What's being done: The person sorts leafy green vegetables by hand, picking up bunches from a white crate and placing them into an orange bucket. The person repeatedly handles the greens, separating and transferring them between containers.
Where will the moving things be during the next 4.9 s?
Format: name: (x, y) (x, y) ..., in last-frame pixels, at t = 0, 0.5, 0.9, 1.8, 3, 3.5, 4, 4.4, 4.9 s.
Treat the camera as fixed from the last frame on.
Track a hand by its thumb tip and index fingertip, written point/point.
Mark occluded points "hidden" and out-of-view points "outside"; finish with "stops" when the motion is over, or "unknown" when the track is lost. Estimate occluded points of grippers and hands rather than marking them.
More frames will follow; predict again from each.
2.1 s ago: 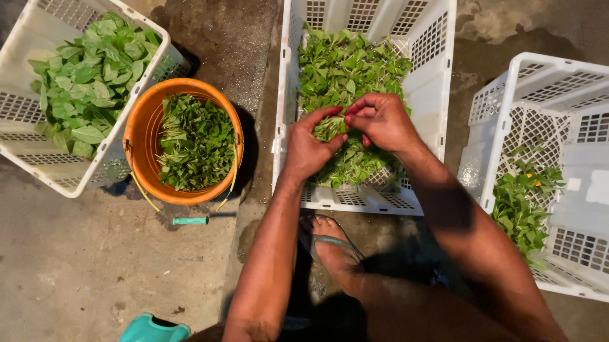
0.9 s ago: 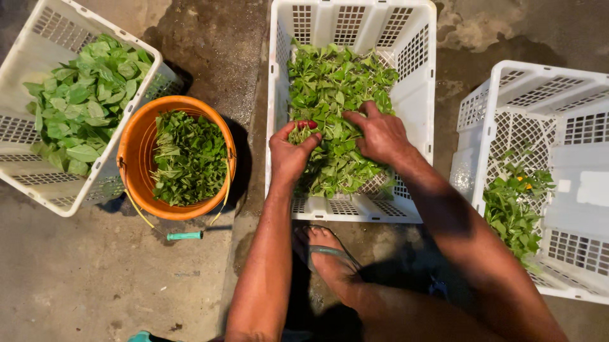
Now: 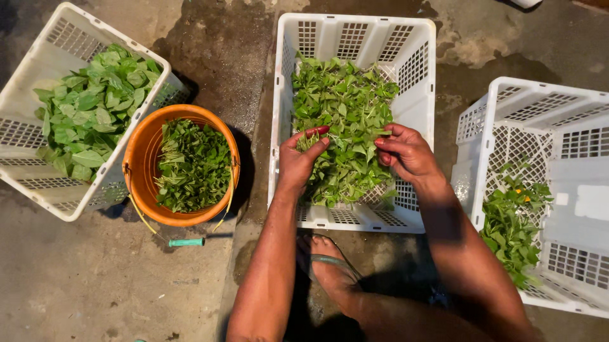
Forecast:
bunch of leafy green sprigs: (311, 144) (320, 143) (323, 147) (331, 152) (316, 142) (334, 152) (306, 144) (315, 154) (313, 151)
left hand: (328, 141)/(326, 129) (342, 138)/(339, 135) (344, 145)/(340, 141) (349, 155)/(339, 146) (337, 147)/(326, 128) (356, 153)/(351, 138) (320, 140)/(318, 133) (304, 131)/(315, 136) (331, 158)/(325, 142)
right hand: (381, 141)/(381, 132) (375, 160)/(372, 151) (367, 157)/(361, 145) (345, 148)/(345, 139) (368, 152)/(372, 146) (367, 139)/(368, 141) (352, 161)/(350, 140) (359, 149)/(357, 145) (370, 150)/(369, 142)

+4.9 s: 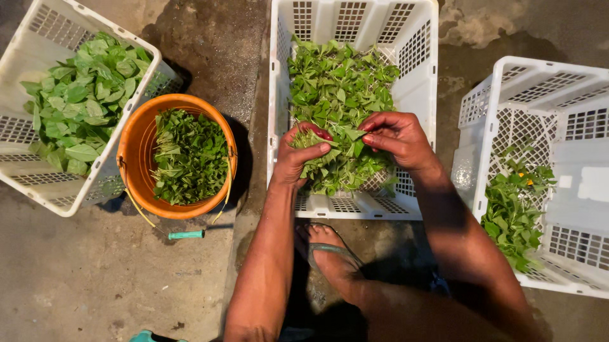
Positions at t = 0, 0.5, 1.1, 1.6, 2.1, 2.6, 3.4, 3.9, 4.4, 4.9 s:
bunch of leafy green sprigs: (308, 143) (313, 144) (294, 136) (307, 139) (306, 139) (337, 160) (346, 166) (336, 158) (319, 155) (309, 147)
left hand: (327, 149)/(320, 132) (332, 153)/(326, 134) (302, 119)/(298, 116) (327, 142)/(322, 135) (328, 141)/(324, 132) (350, 172)/(351, 150) (353, 177)/(356, 140) (348, 168)/(344, 141) (335, 161)/(330, 147) (326, 151)/(320, 137)
right hand: (368, 138)/(366, 130) (358, 144)/(357, 137) (358, 139)/(349, 128) (367, 135)/(367, 131) (386, 121)/(387, 118) (363, 179)/(360, 163) (359, 169)/(358, 163) (363, 133)/(361, 130) (346, 107)/(346, 102) (352, 95)/(351, 97)

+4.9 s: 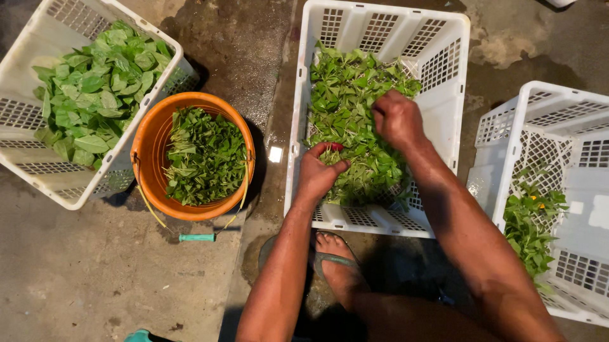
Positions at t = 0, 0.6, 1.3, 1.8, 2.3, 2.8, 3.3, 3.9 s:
bunch of leafy green sprigs: (330, 158) (330, 156) (351, 172) (331, 168) (327, 159) (342, 155) (327, 144) (341, 156)
left hand: (347, 163)/(342, 148) (347, 158)/(340, 142) (370, 180)/(360, 151) (348, 170)/(339, 158) (347, 159)/(338, 145) (363, 157)/(355, 121) (348, 145)/(339, 127) (359, 163)/(358, 134)
right hand: (376, 108)/(374, 110) (363, 118)/(360, 113) (364, 168)/(361, 164) (348, 138)/(353, 127) (367, 127)/(370, 123) (359, 146)/(355, 139) (364, 165)/(361, 143) (383, 156)/(382, 152)

